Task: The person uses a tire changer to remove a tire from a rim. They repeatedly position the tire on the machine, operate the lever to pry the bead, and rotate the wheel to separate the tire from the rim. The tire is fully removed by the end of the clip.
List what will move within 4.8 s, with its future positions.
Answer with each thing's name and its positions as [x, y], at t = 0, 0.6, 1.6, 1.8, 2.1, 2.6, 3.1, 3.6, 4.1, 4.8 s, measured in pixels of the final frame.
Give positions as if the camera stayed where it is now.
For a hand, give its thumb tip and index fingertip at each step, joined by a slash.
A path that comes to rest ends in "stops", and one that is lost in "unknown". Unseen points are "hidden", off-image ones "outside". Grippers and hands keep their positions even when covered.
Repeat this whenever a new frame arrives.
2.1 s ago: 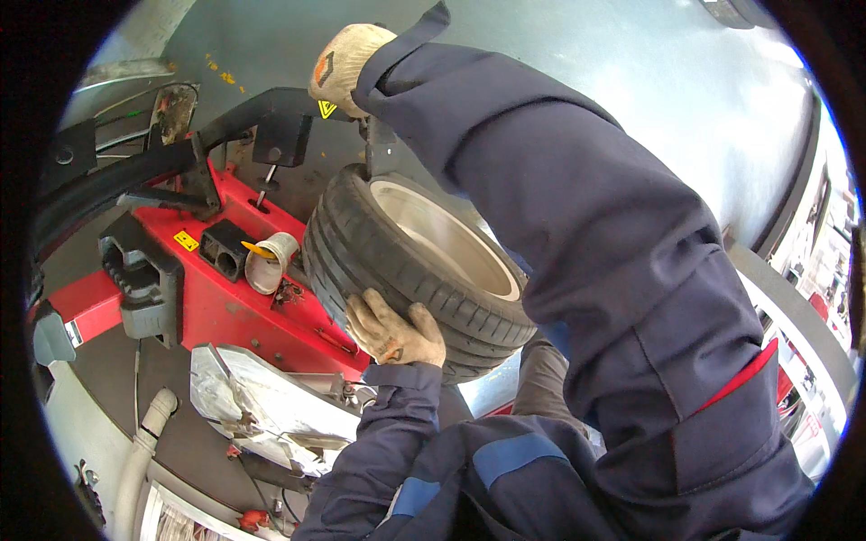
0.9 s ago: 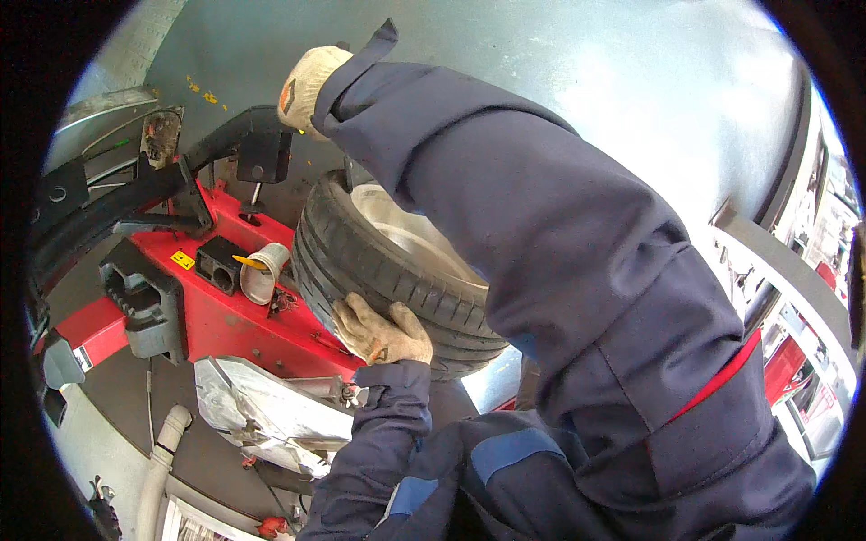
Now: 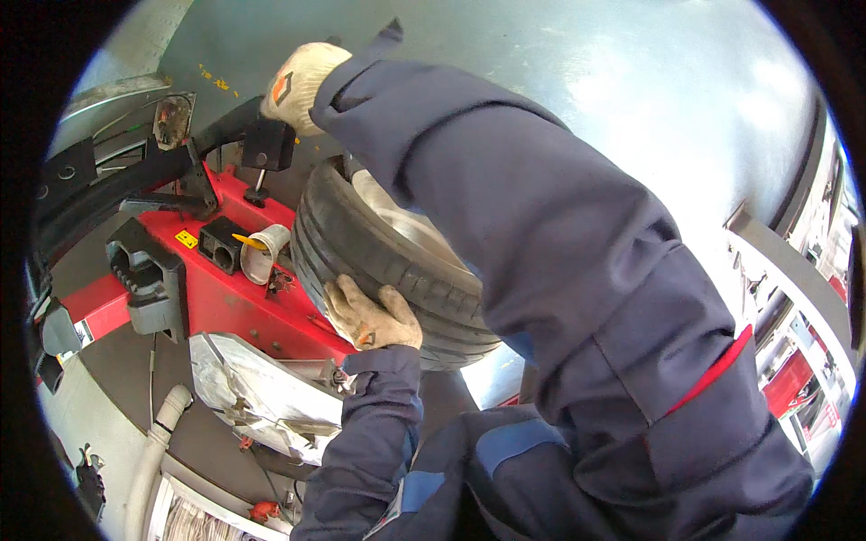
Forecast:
black tire on silver alloy rim: [399, 265] [427, 262] stops
black bead breaker blade with lever handle: [348, 161] [367, 145] stops
left hand: [382, 291]/[339, 276] [371, 288]/[330, 274] [364, 289]/[323, 274] [363, 289]/[323, 274] unknown
right hand: [293, 117]/[277, 107] [439, 284]/[453, 257] [436, 288]/[451, 260] stops

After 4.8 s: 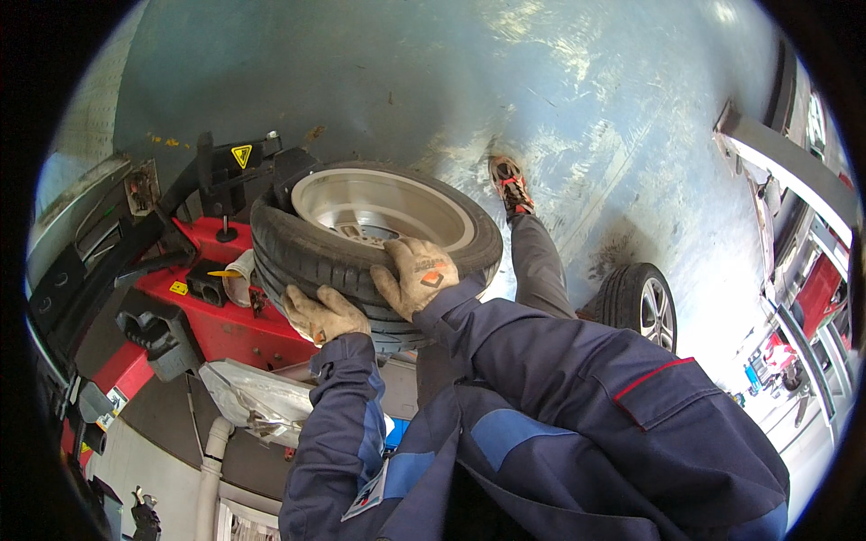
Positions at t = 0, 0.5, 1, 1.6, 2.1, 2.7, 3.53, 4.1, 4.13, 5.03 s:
black tire on silver alloy rim: [375, 249] [374, 247] [373, 245] [369, 241] [360, 244] [366, 238] [371, 246] [391, 252] [391, 251] [391, 273]
left hand: [322, 289]/[286, 286] [322, 287]/[285, 286] [320, 284]/[284, 283] [318, 286]/[283, 283] [373, 222]/[343, 201] [370, 214]/[350, 198] [457, 245]/[437, 221] [410, 295]/[424, 280] [413, 285]/[426, 269] [370, 334]/[375, 313]
right hand: [379, 272]/[392, 243] [379, 271]/[393, 242] [378, 265]/[390, 238] [376, 265]/[387, 236] [391, 234]/[397, 210] [389, 226]/[394, 202] [464, 239]/[461, 212] [486, 284]/[480, 243] [487, 288]/[480, 243] [342, 270]/[337, 208]

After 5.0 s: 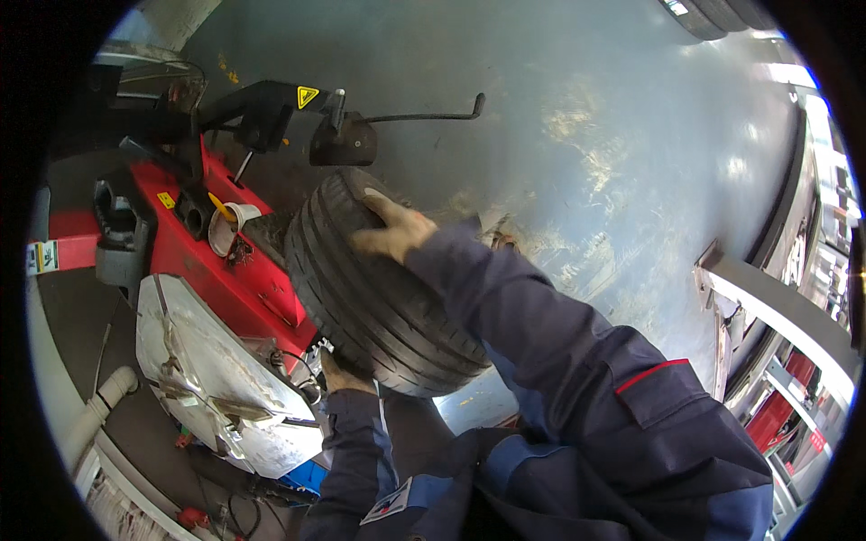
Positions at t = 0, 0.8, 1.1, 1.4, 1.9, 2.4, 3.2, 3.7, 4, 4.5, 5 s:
black tire on silver alloy rim: [386, 284] [380, 263] [376, 256] [365, 253] [350, 227] [341, 216] [340, 221] [341, 222] stops
black bead breaker blade with lever handle: [346, 134] [351, 134] [349, 134] [347, 136] [342, 105] [344, 95] [342, 101] [341, 106] [340, 111] stops
left hand: [330, 345]/[343, 327] [381, 310]/[349, 260] [383, 310]/[348, 262] [385, 311]/[349, 267] [351, 245]/[322, 208] [309, 174]/[292, 160] [316, 179]/[297, 166] [312, 181]/[294, 169] [308, 179]/[290, 168] [299, 175]/[282, 165] [320, 200]/[295, 182]
right hand: [358, 244]/[373, 193] [446, 144]/[450, 114] [482, 127]/[480, 118] [470, 133]/[466, 124] [333, 48]/[340, 38] [334, 32]/[342, 25] [314, 40]/[319, 33] [310, 45]/[313, 40] [307, 57]/[309, 51] [291, 65]/[291, 59] [292, 53]/[298, 46]

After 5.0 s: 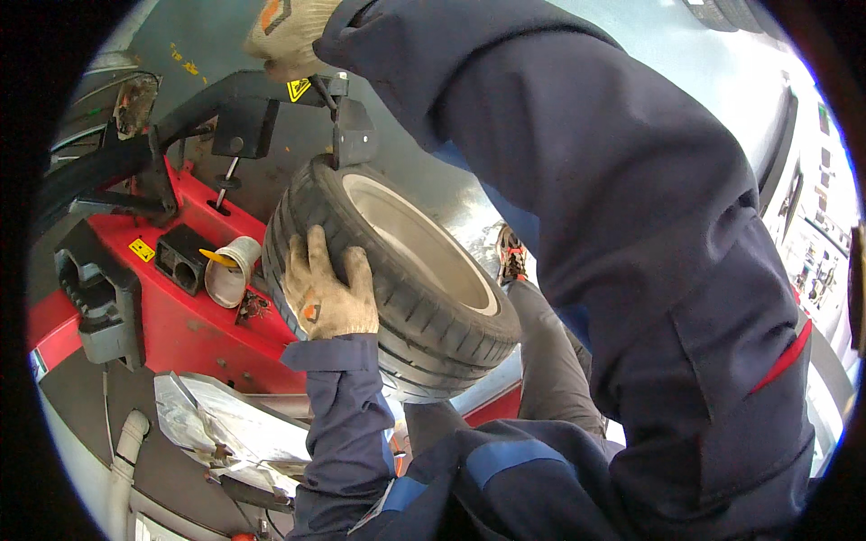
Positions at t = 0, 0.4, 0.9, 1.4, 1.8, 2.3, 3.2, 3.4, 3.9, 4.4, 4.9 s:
black tire on silver alloy rim: [390, 277] [390, 277] [396, 278] [396, 280] [399, 281] [395, 281] [402, 282] [401, 284] [403, 286] [408, 287] [423, 289]
black bead breaker blade with lever handle: [350, 130] [351, 130] [356, 136] [357, 141] [356, 140] [357, 134] [359, 145] [356, 151] [348, 160] [362, 156] [362, 156]
left hand: [352, 251]/[312, 227] [352, 252]/[313, 228] [347, 252]/[308, 229] [341, 254]/[304, 229] [343, 249]/[306, 226] [351, 252]/[310, 228] [350, 259]/[312, 233] [348, 258]/[308, 233] [348, 255]/[308, 233] [342, 254]/[303, 233] [327, 252]/[292, 232]
right hand: [288, 55]/[295, 42] [296, 60]/[303, 51] [314, 72]/[318, 65] [309, 71]/[311, 64] [312, 71]/[316, 64] [319, 65]/[322, 52] [302, 72]/[306, 63] [295, 76]/[298, 68] [285, 87]/[290, 78] [328, 95]/[324, 52] [466, 314]/[472, 290]

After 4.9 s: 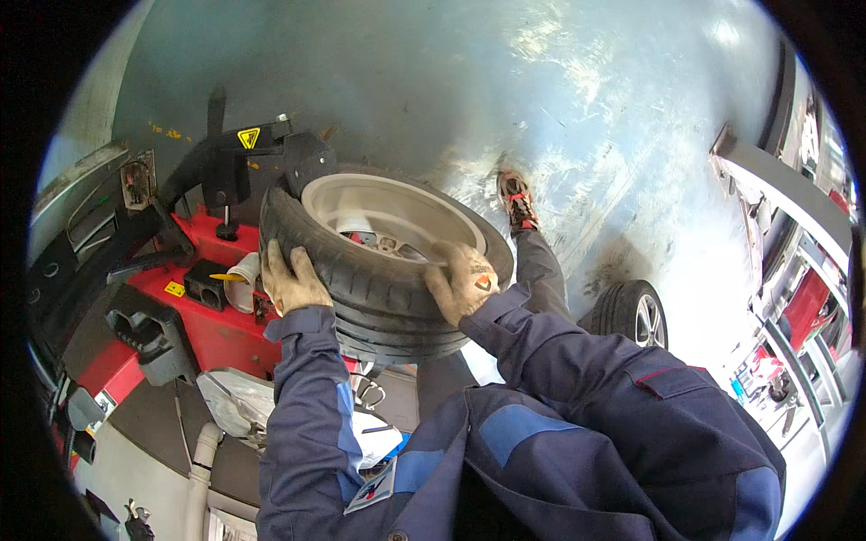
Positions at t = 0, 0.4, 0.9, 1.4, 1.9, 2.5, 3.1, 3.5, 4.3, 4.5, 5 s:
black tire on silver alloy rim: [387, 260] [387, 260] [385, 260] [386, 262] [384, 260] [404, 197] [432, 249] [418, 268] [392, 242] [387, 243] [424, 278]
left hand: [296, 250]/[271, 242] [293, 251]/[269, 242] [288, 253]/[266, 243] [281, 249]/[261, 240] [286, 243]/[264, 234] [439, 122]/[395, 122] [525, 270]/[500, 247] [506, 388]/[502, 370] [443, 246]/[444, 239] [435, 244]/[436, 236] [425, 303]/[427, 292]
right hand: [431, 274]/[440, 249] [430, 274]/[438, 251] [429, 275]/[433, 256] [425, 271]/[428, 258] [428, 265]/[429, 251] [453, 130]/[453, 122] [520, 254]/[514, 241] [533, 292]/[525, 276] [539, 272]/[522, 264] [535, 253]/[518, 244] [359, 294]/[327, 258]

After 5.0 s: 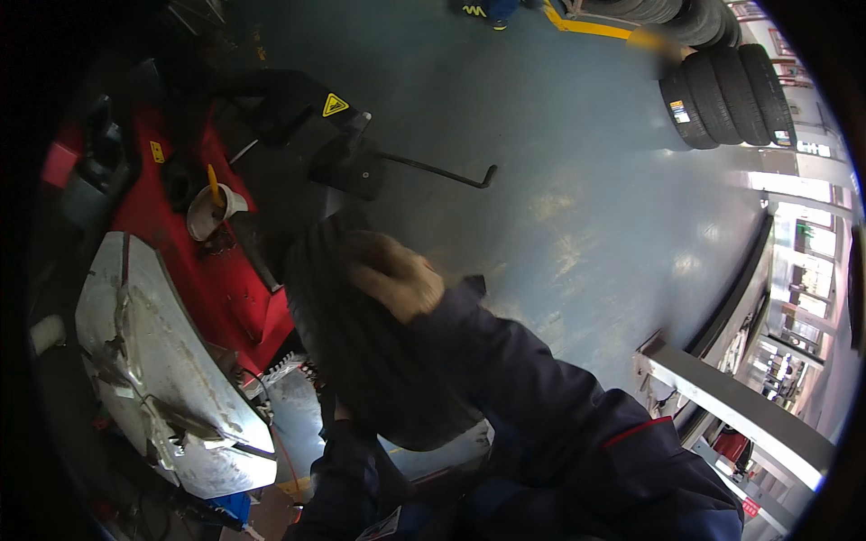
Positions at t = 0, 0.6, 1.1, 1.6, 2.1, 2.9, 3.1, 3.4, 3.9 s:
black tire on silver alloy rim: [382, 331] [384, 312] [391, 304] [374, 273] [358, 263] stops
black bead breaker blade with lever handle: [352, 162] [352, 162] [352, 167] [370, 143] [369, 143] [359, 153] [354, 158] stops
left hand: [348, 365]/[351, 358] [338, 391]/[307, 354] [357, 364]/[324, 316] [316, 286]/[296, 249] [280, 212]/[273, 192] [289, 227]/[279, 203] stops
right hand: [354, 287]/[350, 235] [404, 331]/[412, 288] [460, 189]/[463, 182] [432, 78]/[440, 74] [381, 49]/[380, 50] [361, 54]/[361, 55] [356, 52]/[357, 52] stops

